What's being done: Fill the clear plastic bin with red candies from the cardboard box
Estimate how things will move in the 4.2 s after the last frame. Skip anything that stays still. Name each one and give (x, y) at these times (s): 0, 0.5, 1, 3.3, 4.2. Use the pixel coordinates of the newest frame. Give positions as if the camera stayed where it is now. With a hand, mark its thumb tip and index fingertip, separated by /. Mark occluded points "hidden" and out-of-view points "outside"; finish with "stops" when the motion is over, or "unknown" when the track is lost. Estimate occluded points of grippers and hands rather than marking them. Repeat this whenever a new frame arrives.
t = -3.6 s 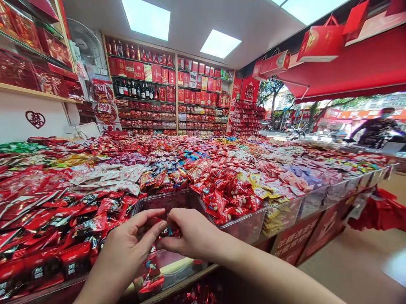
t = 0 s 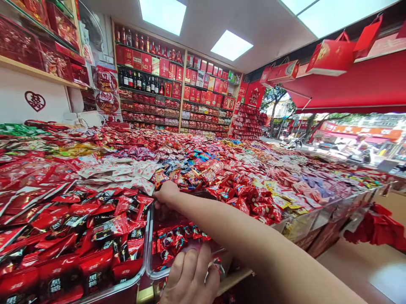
left hand: (217, 273)/(212, 269) (218, 272)/(212, 269) (217, 274)/(212, 270) (218, 279)/(212, 272) (220, 281)/(212, 271)

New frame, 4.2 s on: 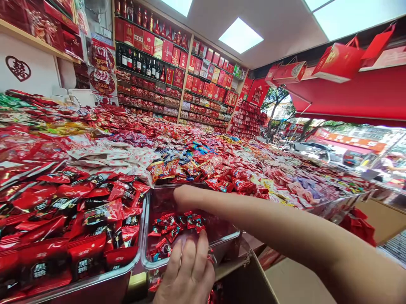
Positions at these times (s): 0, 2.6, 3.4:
right hand: (179, 199)/(181, 193) (174, 219)/(175, 217) (159, 231)/(160, 221)

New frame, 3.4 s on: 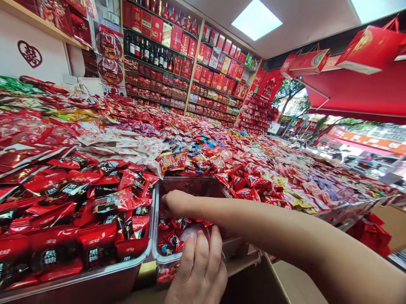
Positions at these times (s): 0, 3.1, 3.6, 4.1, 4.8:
right hand: (167, 221)/(167, 211) (184, 213)/(189, 212) (184, 225)/(180, 218) (189, 210)/(184, 210) (192, 201)/(192, 206)

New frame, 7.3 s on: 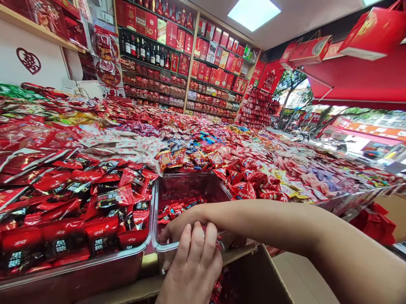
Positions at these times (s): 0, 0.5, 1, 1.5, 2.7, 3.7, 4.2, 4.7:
red wrapped candy with blue mark: (164, 240) (168, 220) (172, 199) (176, 176) (176, 173) (172, 178) (170, 182) (170, 175)
left hand: (221, 267)/(215, 249) (219, 269)/(216, 249) (189, 174)/(186, 160) (173, 175)/(169, 159) (190, 174)/(175, 159) unknown

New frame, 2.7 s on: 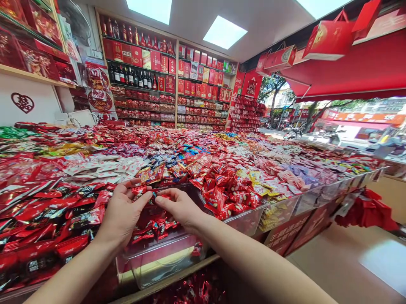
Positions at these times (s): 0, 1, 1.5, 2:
red wrapped candy with blue mark: (145, 193) (138, 198) (135, 201) (135, 196)
right hand: (154, 200)/(157, 198) (156, 231)/(150, 226) (160, 236)/(144, 231) (152, 221)/(150, 214)

